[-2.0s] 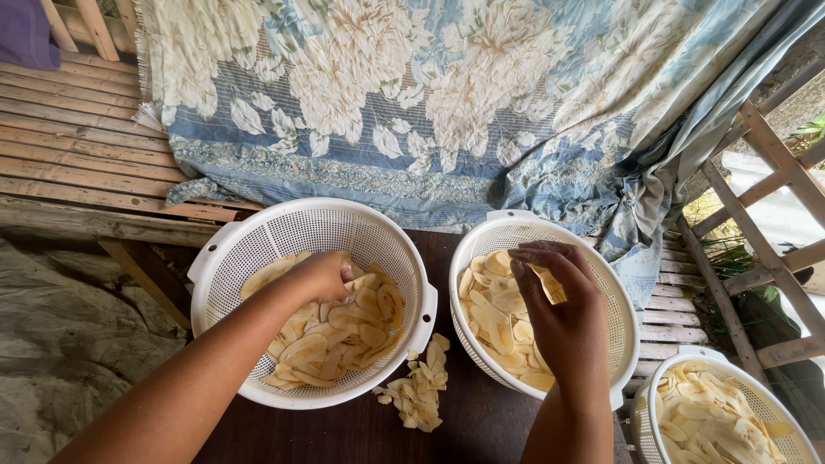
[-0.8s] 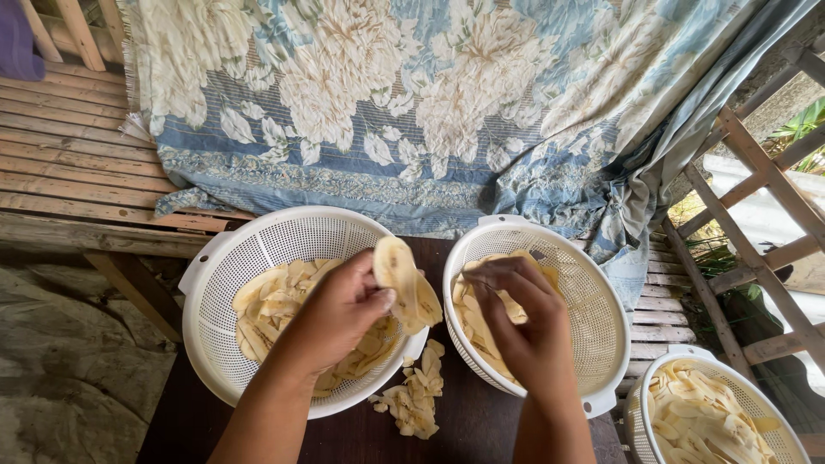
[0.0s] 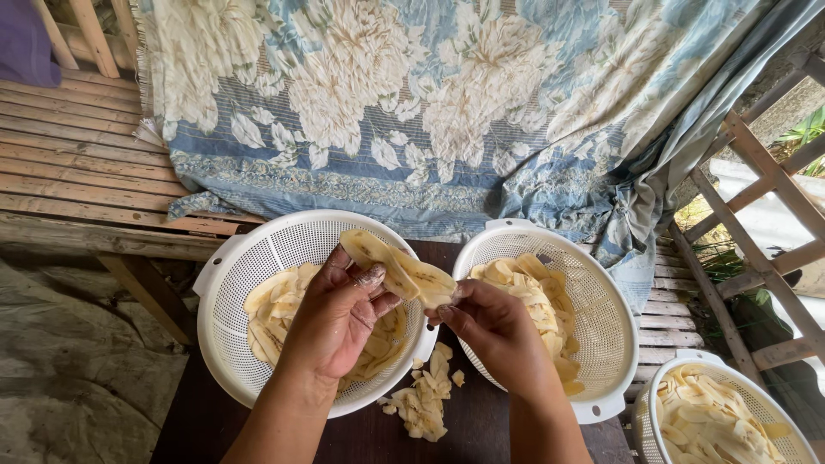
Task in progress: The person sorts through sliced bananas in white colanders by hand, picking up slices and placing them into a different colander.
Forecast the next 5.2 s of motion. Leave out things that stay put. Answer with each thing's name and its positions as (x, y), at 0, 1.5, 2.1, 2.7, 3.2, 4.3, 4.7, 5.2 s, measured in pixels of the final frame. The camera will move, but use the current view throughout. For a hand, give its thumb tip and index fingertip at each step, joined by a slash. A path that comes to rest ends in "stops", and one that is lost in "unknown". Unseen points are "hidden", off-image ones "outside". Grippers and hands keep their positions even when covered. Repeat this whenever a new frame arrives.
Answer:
small bunch of banana slices: (397, 268) (420, 280) (463, 344) (440, 315) (537, 275) hidden hidden hidden
left hand: (376, 272)/(381, 240) (421, 297)/(418, 266) (452, 355)/(474, 315) (444, 340)/(432, 263) (368, 279)/(361, 233) (355, 334)/(347, 314) (357, 351)/(364, 326) (346, 350)/(350, 334)
right hand: (450, 313)/(442, 303) (472, 303)/(468, 276) (551, 277)/(546, 259) (442, 335)/(441, 297) (559, 286)/(560, 268) (586, 290)/(592, 266) (575, 291)/(580, 267) (561, 291)/(565, 270)

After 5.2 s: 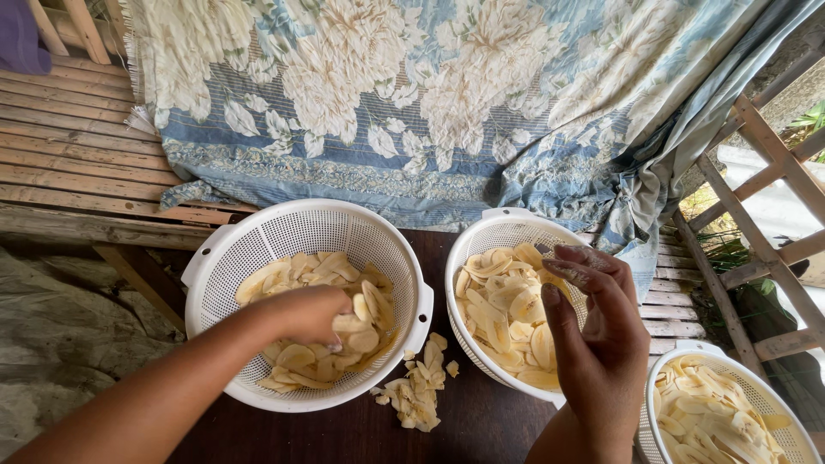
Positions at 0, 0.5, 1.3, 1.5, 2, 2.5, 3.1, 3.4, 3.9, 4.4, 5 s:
large handful of banana slices: (355, 325) (333, 263) (338, 249) (364, 266) (365, 264) (384, 273) (400, 310) (401, 313) (391, 315) (394, 314) (398, 348)
left hand: (335, 348)/(340, 331) (326, 272)/(338, 247) (334, 266)/(338, 229) (364, 280)/(369, 240) (366, 289)/(368, 241) (384, 310)/(381, 244) (396, 338)/(408, 269) (395, 339)/(412, 268) (372, 338)/(394, 267) (377, 340)/(399, 265) (382, 355)/(419, 290)
right hand: (550, 289)/(554, 267) (424, 310)/(413, 287) (521, 271)/(521, 251) (475, 276)/(478, 257) (476, 304)/(472, 288) (425, 308)/(430, 282) (432, 283)/(432, 238) (430, 283)/(431, 239) (501, 254)/(497, 237) (504, 263)/(502, 231) (485, 271)/(491, 237)

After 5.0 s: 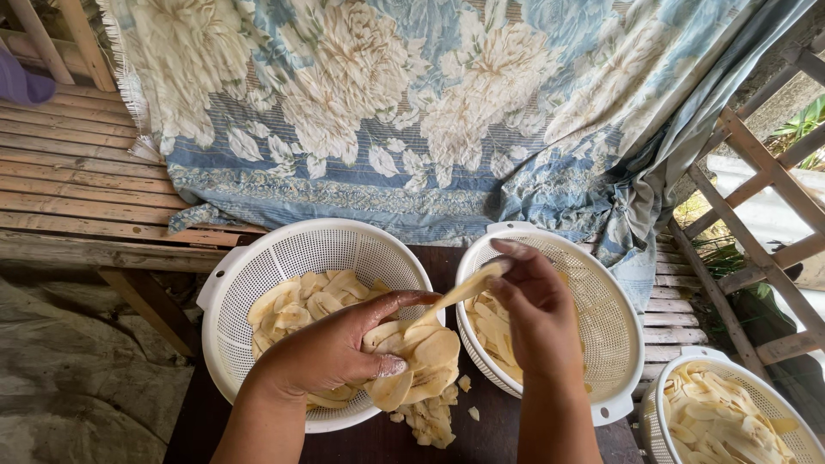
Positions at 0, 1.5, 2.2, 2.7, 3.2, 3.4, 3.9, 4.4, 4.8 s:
large handful of banana slices: (414, 358) (404, 280) (420, 294) (419, 299) (407, 278) (404, 276) (397, 272) stops
left hand: (399, 366)/(432, 301) (374, 295)/(388, 248) (407, 304)/(408, 262) (405, 305)/(405, 261) (403, 301)/(390, 249) (398, 297)/(383, 250) (394, 292)/(375, 243) (406, 297)/(383, 247) (407, 292)/(388, 249)
right hand: (494, 281)/(498, 249) (505, 279)/(505, 268) (456, 292)/(451, 275) (549, 264)/(552, 251) (431, 315)/(441, 299) (450, 314)/(454, 304) (506, 281)/(504, 262) (428, 310)/(429, 260) (442, 297)/(441, 263)

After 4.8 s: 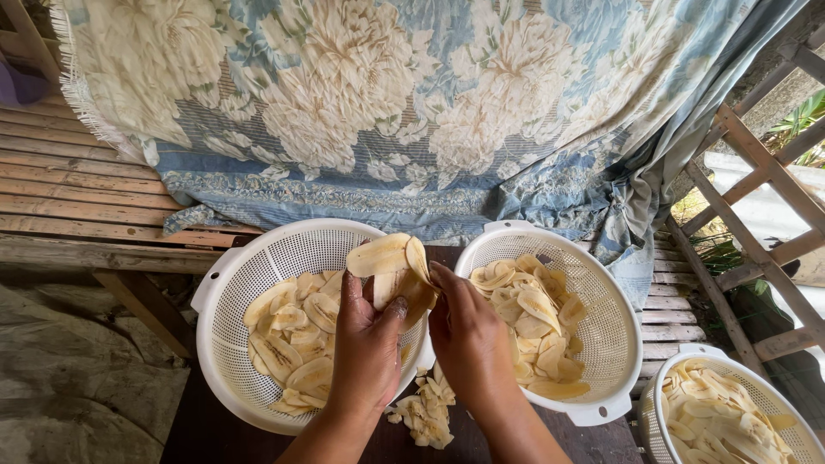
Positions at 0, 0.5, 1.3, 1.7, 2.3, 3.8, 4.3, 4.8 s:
large handful of banana slices: (394, 273) (415, 291) (446, 317) (452, 330) (411, 290) (409, 289) (412, 292) (437, 311)
left hand: (403, 298)/(383, 253) (411, 312)/(404, 257) (436, 328)/(437, 275) (439, 334)/(445, 277) (382, 297)/(392, 260) (399, 302)/(381, 254) (403, 305)/(387, 254) (439, 334)/(406, 255)
right hand: (440, 303)/(438, 267) (529, 275)/(526, 252) (482, 296)/(479, 271) (538, 274)/(535, 254) (432, 339)/(418, 311) (441, 331)/(431, 301) (472, 293)/(464, 280) (514, 276)/(509, 261)

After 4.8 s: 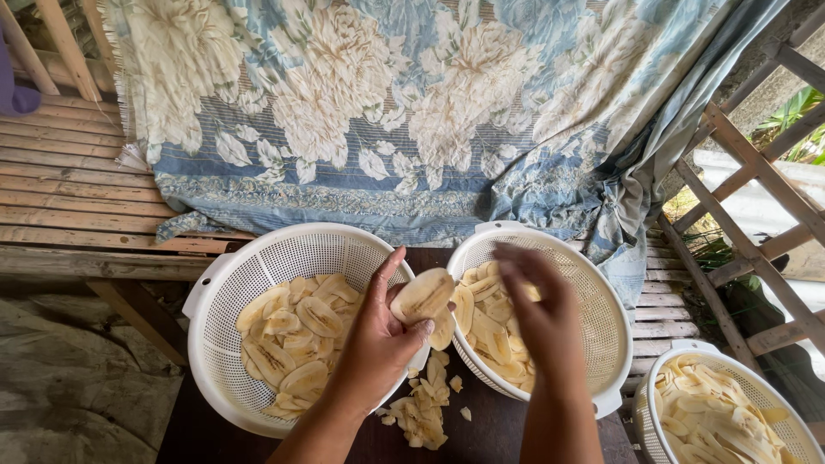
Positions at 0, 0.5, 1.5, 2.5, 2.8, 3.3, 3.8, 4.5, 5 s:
large handful of banana slices: (427, 303) (445, 316) (442, 326) (425, 311) (425, 313) (452, 307) hidden hidden hidden
long banana slice: hidden hidden hidden hidden hidden hidden (327, 317) (451, 301) (557, 270)
left hand: (429, 324)/(397, 250) (441, 337)/(421, 260) (435, 334)/(413, 259) (420, 329)/(392, 250) (412, 325)/(392, 248) (403, 315)/(390, 249) (311, 318)/(329, 283) (415, 305)/(410, 289) (376, 326)/(385, 321)
right hand: (501, 269)/(497, 255) (487, 281)/(480, 262) (466, 282)/(464, 272) (443, 319)/(435, 299) (519, 274)/(513, 265) (466, 300)/(457, 281) (565, 279)/(566, 260) (486, 301)/(477, 287) (599, 269)/(609, 248)

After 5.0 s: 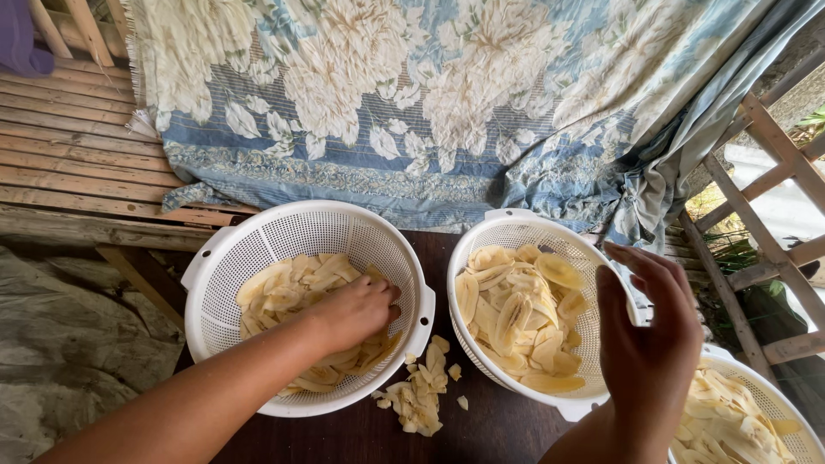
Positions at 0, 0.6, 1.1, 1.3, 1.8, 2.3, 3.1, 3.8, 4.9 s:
thin banana slice: hidden (399, 288) (437, 305) (466, 283) hidden hidden hidden hidden hidden
small bunch of banana slices: hidden hidden hidden hidden hidden hidden (345, 335) (364, 249) (396, 257)
left hand: (372, 317)/(382, 312) (387, 289)/(391, 278) (431, 293)/(429, 285) (412, 270)/(414, 274) (341, 328)/(371, 311) (341, 322)/(374, 318) (342, 329)/(348, 323) (356, 247)/(370, 240) (378, 270)/(391, 233)
right hand: (603, 271)/(616, 249) (435, 317)/(439, 278) (452, 318)/(452, 291) (486, 299)/(481, 280) (550, 266)/(549, 250) (545, 270)/(543, 252) (532, 273)/(531, 253) (417, 299)/(415, 270) (543, 282)/(532, 263)

